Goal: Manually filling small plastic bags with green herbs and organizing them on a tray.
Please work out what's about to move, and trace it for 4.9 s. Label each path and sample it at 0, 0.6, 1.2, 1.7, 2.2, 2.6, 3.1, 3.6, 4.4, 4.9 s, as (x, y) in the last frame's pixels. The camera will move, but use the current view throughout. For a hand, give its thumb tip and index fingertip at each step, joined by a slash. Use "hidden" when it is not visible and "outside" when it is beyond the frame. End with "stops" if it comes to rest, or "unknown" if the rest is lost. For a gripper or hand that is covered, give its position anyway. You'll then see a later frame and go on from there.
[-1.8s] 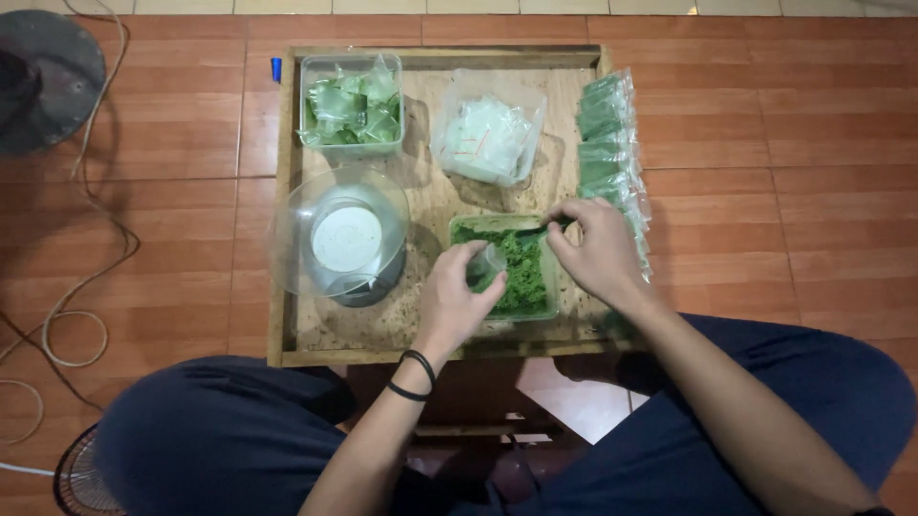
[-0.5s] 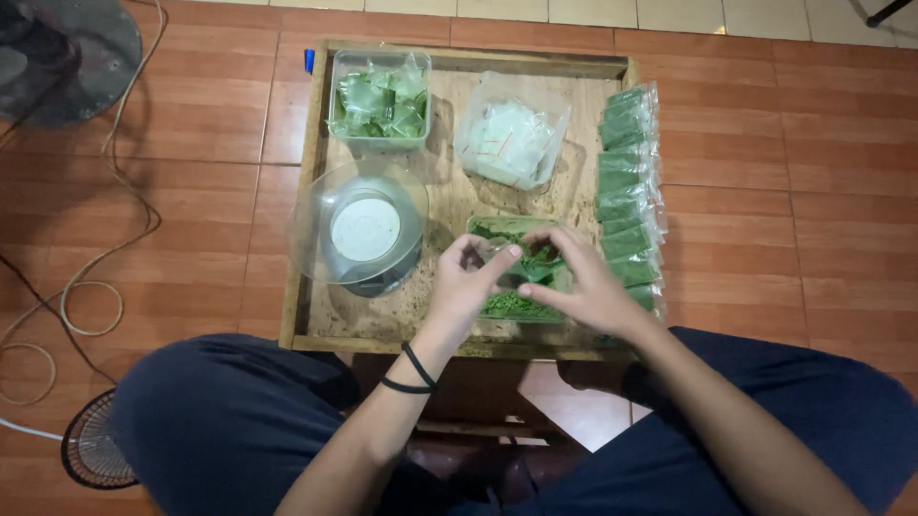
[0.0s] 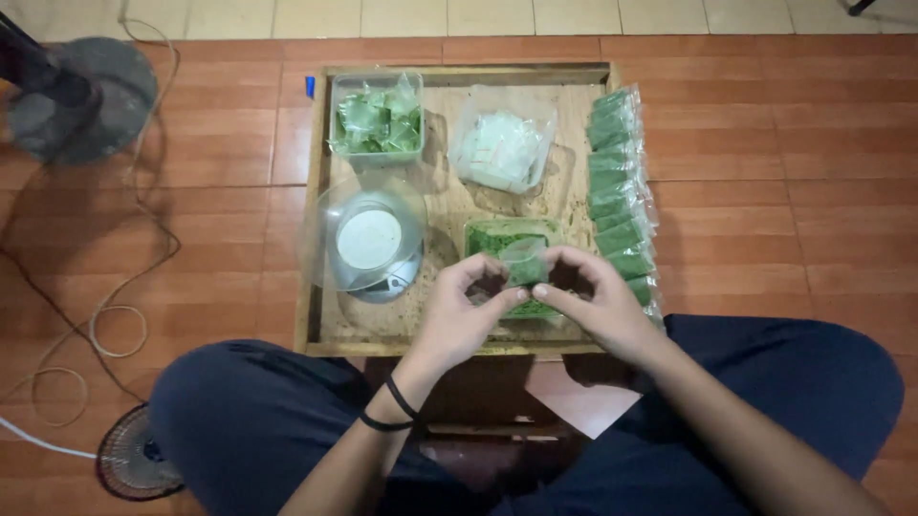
left hand: (530, 295)/(512, 286) (518, 296)/(503, 297) (522, 301)/(507, 299) (530, 300)/(515, 296) (526, 301)/(506, 290) (530, 302)/(504, 295) (529, 303)/(495, 294) (522, 297)/(498, 291) (516, 277)/(501, 276) (509, 283)/(507, 221)
right hand: (531, 295)/(533, 264) (523, 293)/(530, 265) (519, 284)/(525, 263) (522, 282)/(528, 261) (527, 274)/(531, 256) (526, 275)/(528, 258) (521, 271)/(524, 269) (517, 265)/(522, 260) (512, 276)/(522, 268) (536, 266)/(534, 252)

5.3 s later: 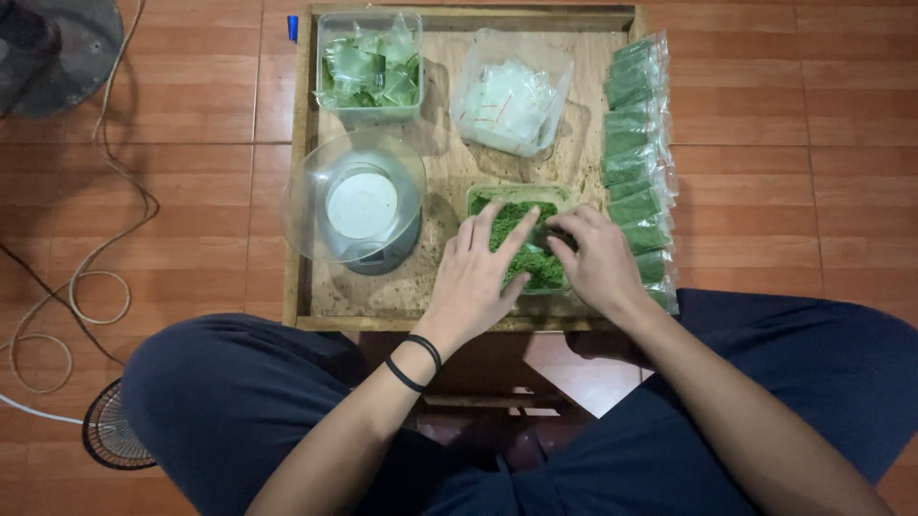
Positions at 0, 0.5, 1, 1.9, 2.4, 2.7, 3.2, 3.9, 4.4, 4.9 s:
small clear zip bag of green herbs: (546, 232) (530, 244) (527, 240) (523, 248) (519, 251) (523, 247) (526, 240) (525, 251) (538, 252) (545, 251)
left hand: (521, 272)/(535, 207) (513, 239)/(517, 242) (509, 236)/(512, 238) (521, 242)/(521, 243) (527, 250)/(517, 241) (528, 250)/(517, 245) (537, 261)/(511, 256) (536, 272)/(522, 275) (540, 274)/(510, 284) (546, 282)/(517, 284)
right hand: (553, 245)/(547, 228) (537, 241)/(530, 234) (539, 236)/(529, 230) (531, 239)/(523, 230) (528, 243)/(529, 230) (536, 237)/(534, 229) (531, 244)/(530, 230) (533, 246)/(532, 232) (548, 241)/(550, 231) (559, 235)/(561, 226)

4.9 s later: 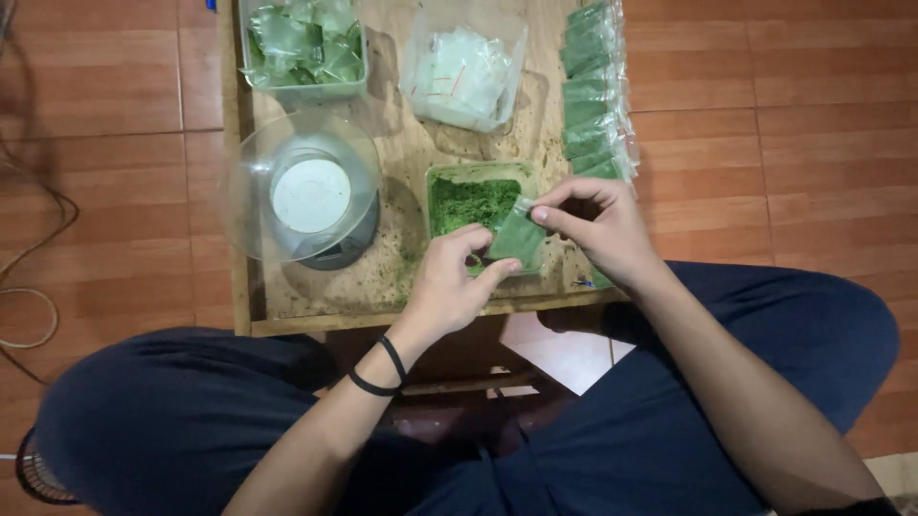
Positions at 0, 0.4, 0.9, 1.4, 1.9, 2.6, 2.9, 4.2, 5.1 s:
small clear zip bag of green herbs: (516, 235) (518, 234) (522, 233) (524, 236) (515, 242) (577, 226) (613, 230) hidden (620, 232)
left hand: (519, 268)/(488, 272) (530, 276)/(512, 268) (522, 270)/(502, 260) (525, 268)/(504, 237) (511, 251)/(494, 249) (479, 217)/(478, 201) (478, 226)/(466, 185) (470, 248)/(465, 229) (488, 233)/(487, 237)
right hand: (529, 217)/(531, 208) (530, 214)/(531, 205) (536, 207)/(537, 201) (532, 209)/(533, 202) (521, 222)/(521, 214) (576, 221)/(576, 211) (631, 227)/(631, 224) (484, 100)/(489, 66) (513, 234)/(500, 215)

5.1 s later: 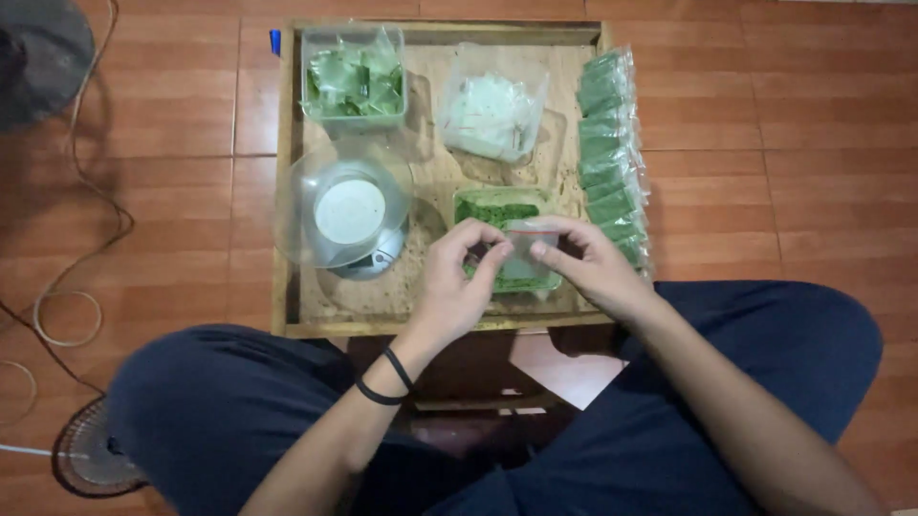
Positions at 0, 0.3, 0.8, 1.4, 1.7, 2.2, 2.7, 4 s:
small clear zip bag with red seal line: (528, 249) (537, 238) (543, 253) (524, 261) (536, 253) (504, 238) (506, 258) (512, 258)
left hand: (511, 247)/(510, 251) (519, 246)/(499, 228) (533, 252)/(535, 245) (517, 262)/(508, 265) (533, 266)/(515, 248) (523, 256)/(500, 227) (517, 264)/(512, 226) (526, 276)/(509, 229)
right hand: (533, 249)/(521, 232) (538, 228)/(524, 227) (529, 258)/(530, 251) (517, 292)/(504, 247) (519, 278)/(524, 261) (528, 287)/(517, 215) (522, 253)/(514, 242) (529, 257)/(530, 252)

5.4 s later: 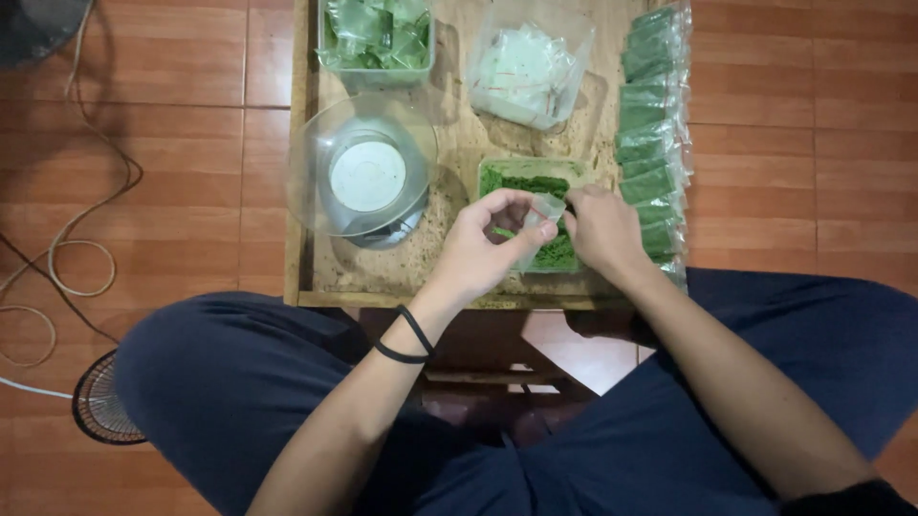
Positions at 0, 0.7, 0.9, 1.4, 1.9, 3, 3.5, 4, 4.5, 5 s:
small clear zip bag with red seal line: (541, 222) (515, 201) (504, 192) (498, 214) (519, 234) (504, 221) (503, 222) (512, 239) (512, 238) (507, 229)
green plastic spoon: (568, 206) (543, 213) (533, 228) (560, 202) (581, 208) (552, 239) (566, 221) (564, 213) (537, 224) (554, 228)
left hand: (555, 231)/(541, 208) (535, 211)/(516, 180) (525, 203)/(505, 175) (520, 225)/(506, 195) (538, 253)/(528, 211) (522, 232)/(507, 205) (521, 235)/(508, 204) (531, 251)/(518, 218) (530, 255)/(516, 220) (516, 245)/(508, 214)
right hand: (568, 215)/(572, 209) (554, 218)/(550, 213) (542, 230)/(544, 228) (582, 205)/(580, 204) (594, 208)/(596, 207) (571, 236)/(570, 232) (569, 219)/(568, 217) (580, 213)/(575, 213) (550, 226)/(543, 217) (575, 221)/(570, 214)

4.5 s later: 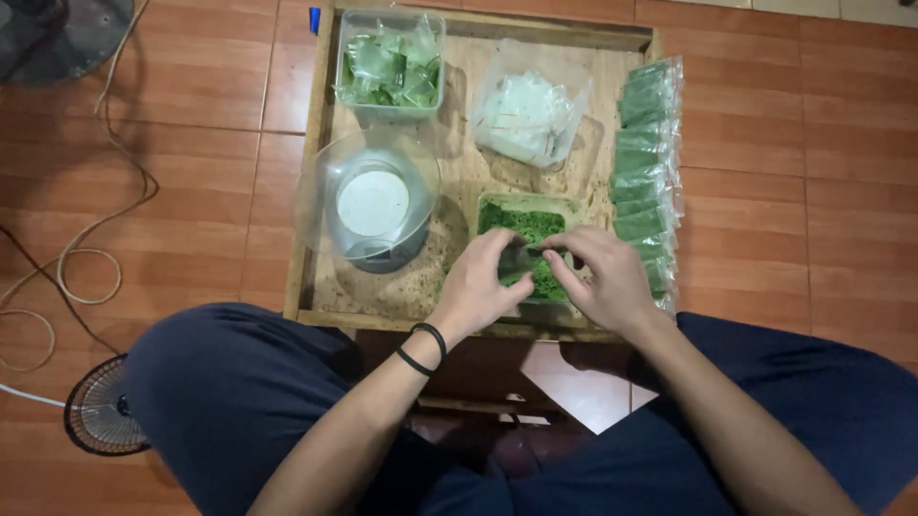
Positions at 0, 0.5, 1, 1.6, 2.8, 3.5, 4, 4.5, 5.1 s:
small clear zip bag with red seal line: (514, 262) (509, 253) (505, 247) (510, 258) (523, 261) (544, 235) (548, 241) stops
green plastic spoon: (539, 251) (554, 254) (541, 271) (577, 238) (565, 249) hidden hidden (579, 215) (579, 215)
left hand: (530, 280)/(518, 245) (517, 269)/(510, 239) (513, 264)/(505, 234) (514, 269)/(508, 237) (537, 278)/(528, 244) (541, 259)/(524, 235) (538, 269)/(529, 260) (543, 278)/(539, 279) (548, 272)/(532, 285)
right hand: (551, 253)/(545, 244) (574, 248)/(569, 242) (548, 276)/(546, 274) (598, 239)/(590, 236) (585, 250)/(591, 246) (542, 251)/(555, 217) (536, 260)/(545, 223) (535, 256)/(538, 233) (539, 254)/(542, 238)

